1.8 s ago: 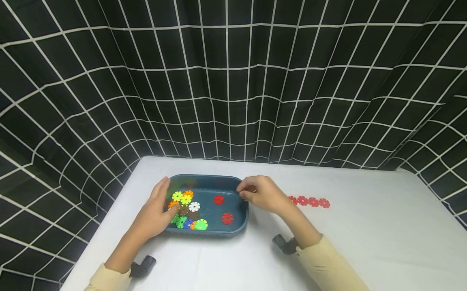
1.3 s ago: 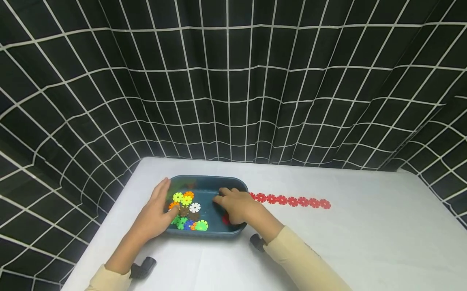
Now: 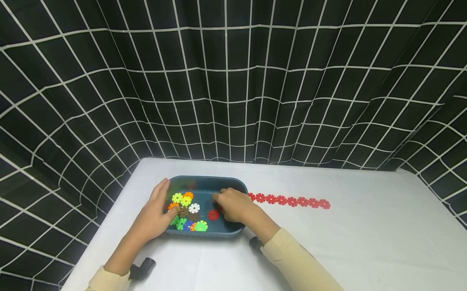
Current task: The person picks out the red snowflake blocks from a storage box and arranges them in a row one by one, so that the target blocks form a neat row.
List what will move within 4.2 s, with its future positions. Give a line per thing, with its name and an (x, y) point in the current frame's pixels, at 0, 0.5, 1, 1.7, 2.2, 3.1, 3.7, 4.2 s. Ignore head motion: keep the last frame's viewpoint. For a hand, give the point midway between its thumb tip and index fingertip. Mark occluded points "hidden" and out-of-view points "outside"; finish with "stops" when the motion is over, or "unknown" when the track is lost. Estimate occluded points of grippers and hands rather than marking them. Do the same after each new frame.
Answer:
red snowflake block: (218, 206) (218, 205) (217, 203) (214, 196) (217, 195) (240, 191) (262, 189) (284, 192)
right hand: (223, 208) (226, 209) (220, 204) (219, 195) (225, 194) (248, 190) (270, 187) (291, 190)

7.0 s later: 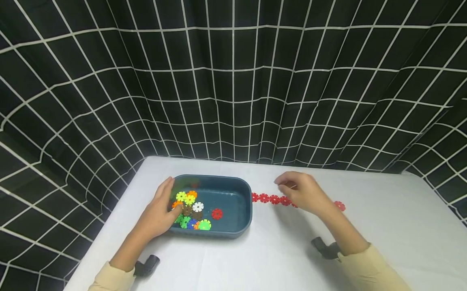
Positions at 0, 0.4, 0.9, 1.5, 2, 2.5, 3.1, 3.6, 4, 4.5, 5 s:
red snowflake block: (217, 213) (217, 213) (217, 216) (217, 216) (216, 213) (216, 210) (236, 195) (249, 194) (262, 193) (274, 194) (288, 191)
right hand: (282, 187) (228, 208) (223, 216) (223, 214) (221, 212) (221, 209) (243, 195) (256, 193) (269, 191) (280, 191) (296, 189)

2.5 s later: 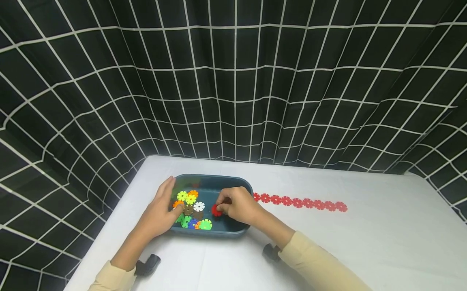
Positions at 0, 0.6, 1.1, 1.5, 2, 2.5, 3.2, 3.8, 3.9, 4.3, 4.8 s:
red snowflake block: (217, 210) (237, 195) (251, 194) (264, 193) (275, 194) (290, 191) (308, 192) (332, 191) (335, 192) (349, 199) (353, 206)
right hand: (222, 209) (244, 195) (258, 193) (270, 192) (282, 191) (298, 189) (316, 189) (342, 189) (345, 190) (361, 198) (365, 204)

